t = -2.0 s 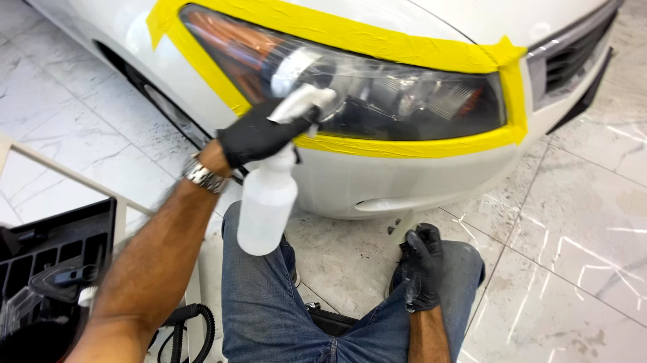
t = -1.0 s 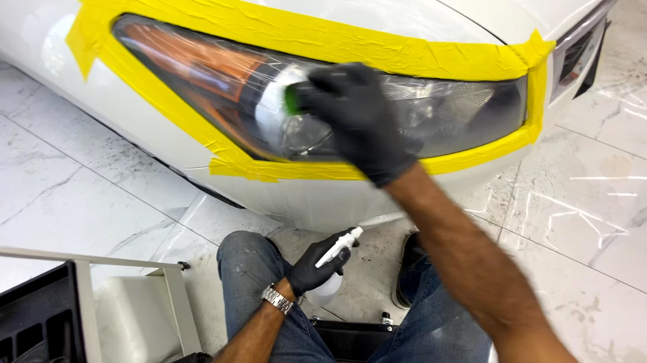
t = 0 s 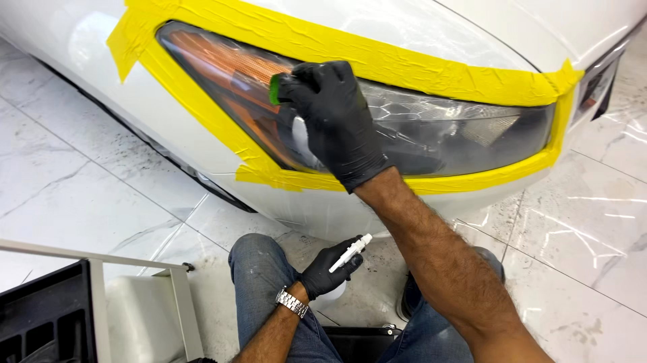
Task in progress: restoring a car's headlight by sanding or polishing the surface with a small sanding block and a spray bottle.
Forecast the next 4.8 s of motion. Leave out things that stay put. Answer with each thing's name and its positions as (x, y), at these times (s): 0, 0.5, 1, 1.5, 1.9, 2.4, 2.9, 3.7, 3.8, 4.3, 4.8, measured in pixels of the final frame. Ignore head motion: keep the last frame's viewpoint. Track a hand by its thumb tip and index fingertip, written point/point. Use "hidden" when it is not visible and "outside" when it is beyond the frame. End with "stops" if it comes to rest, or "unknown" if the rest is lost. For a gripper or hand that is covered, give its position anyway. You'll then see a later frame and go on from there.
white spray bottle: (339, 272) (341, 273) (345, 276) (344, 276) (351, 273) (349, 275) (350, 277) (348, 277) (351, 276) (353, 273) (354, 269)
small green and black sanding block: (283, 89) (344, 93) (453, 100) (315, 82) (300, 73) (330, 81) (354, 88) (311, 103) (318, 105) (368, 88) (301, 119)
left hand: (360, 257)/(364, 239) (362, 257)/(369, 234) (367, 260)/(370, 247) (370, 262)/(375, 248) (373, 262)/(376, 247) (372, 264)/(377, 244) (372, 265)/(382, 245) (371, 267)/(376, 247) (373, 266)/(377, 247) (372, 265)/(381, 243) (379, 254)/(380, 242)
right hand: (298, 93)/(292, 83) (352, 93)/(348, 79) (453, 118)/(453, 100) (327, 97)/(320, 85) (316, 81)/(307, 60) (333, 93)/(327, 80) (359, 104)/(350, 87) (340, 114)/(324, 91) (346, 108)/(330, 92) (371, 98)/(358, 82) (315, 111)/(308, 98)

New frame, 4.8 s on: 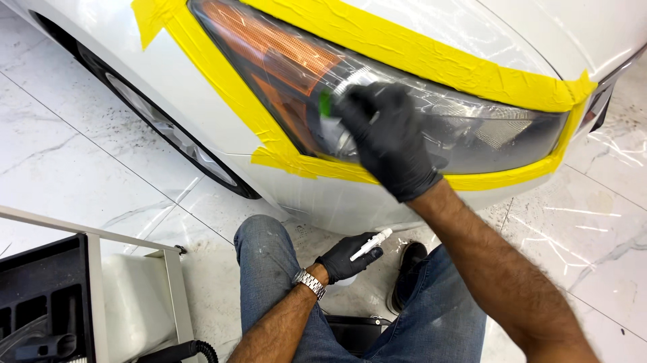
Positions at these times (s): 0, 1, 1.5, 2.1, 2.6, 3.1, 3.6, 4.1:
small green and black sanding block: (333, 105) (334, 65) (347, 60) (362, 67) (367, 68) (338, 56) (379, 86) (504, 111)
left hand: (383, 247)/(383, 236) (384, 252)/(386, 235) (384, 250)/(388, 233) (384, 251)/(390, 231) (385, 254)/(390, 237) stops
right hand: (348, 98)/(343, 85) (332, 75)/(327, 55) (339, 80)/(339, 69) (373, 77)/(371, 48) (379, 80)/(378, 52) (346, 62)/(344, 38) (388, 90)/(386, 73) (503, 120)/(517, 99)

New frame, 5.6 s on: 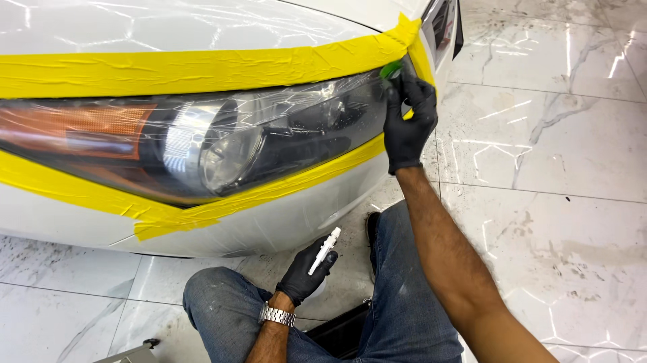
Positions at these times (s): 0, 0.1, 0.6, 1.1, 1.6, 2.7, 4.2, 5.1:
small green and black sanding block: (394, 75) (413, 66) (396, 72) (401, 66) (404, 64) (240, 134) (373, 88) (239, 142)
right hand: (394, 86)/(405, 69) (405, 78)/(421, 61) (393, 78)/(405, 66) (396, 75)/(411, 66) (398, 69)/(413, 59) (252, 147)/(265, 131) (358, 103)/(370, 99) (252, 147)/(258, 147)

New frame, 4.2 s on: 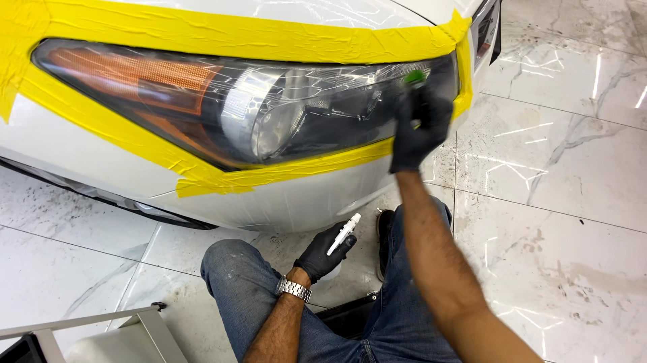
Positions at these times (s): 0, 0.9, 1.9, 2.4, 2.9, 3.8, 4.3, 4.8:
small green and black sanding block: (416, 82) (287, 115) (276, 117) (286, 99) (292, 146) (329, 151) (344, 127) (374, 100)
right hand: (398, 95)/(411, 92) (298, 122)/(305, 122) (283, 135)/(283, 129) (291, 125)/(295, 120) (299, 156)/(297, 152) (330, 157)/(337, 152) (340, 132)/(352, 126) (365, 114)/(374, 116)

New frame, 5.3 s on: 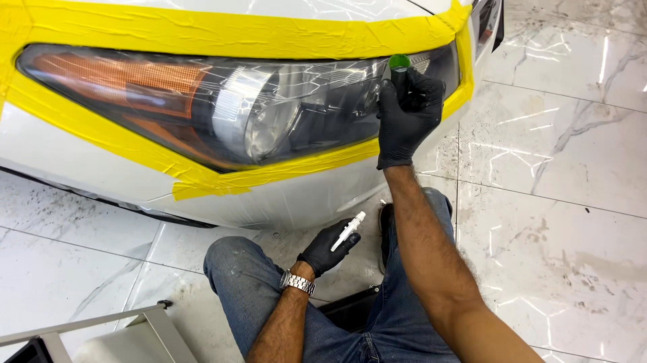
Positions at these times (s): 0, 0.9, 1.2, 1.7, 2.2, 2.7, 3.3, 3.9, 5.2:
small green and black sanding block: (400, 69) (394, 96) (308, 128) (311, 97) (438, 53) (261, 108) (439, 59) (422, 67) (453, 53)
right hand: (386, 84)/(401, 88) (393, 107)/(401, 111) (302, 149)/(314, 141) (319, 117)/(325, 113) (422, 64)/(440, 63) (279, 124)/(286, 122) (433, 64)/(442, 62) (404, 81)/(417, 81) (448, 56)/(459, 52)

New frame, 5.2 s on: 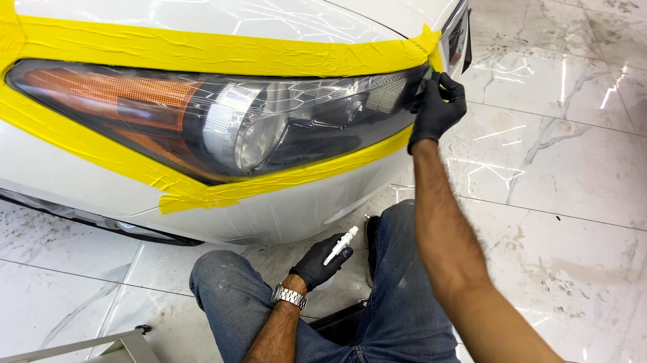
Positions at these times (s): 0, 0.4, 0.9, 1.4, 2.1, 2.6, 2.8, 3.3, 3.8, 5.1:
small green and black sanding block: (433, 76) (322, 136) (409, 103) (393, 127) (423, 114) (425, 103) (417, 108) (426, 105) (397, 122) (423, 91)
right hand: (429, 78)/(438, 75) (319, 142)/(333, 148) (407, 111)/(412, 114) (405, 123)/(409, 129) (429, 106)/(428, 111) (426, 98)/(433, 104) (419, 104)/(422, 111) (430, 101)/(431, 108) (400, 119)/(402, 129) (409, 107)/(424, 101)

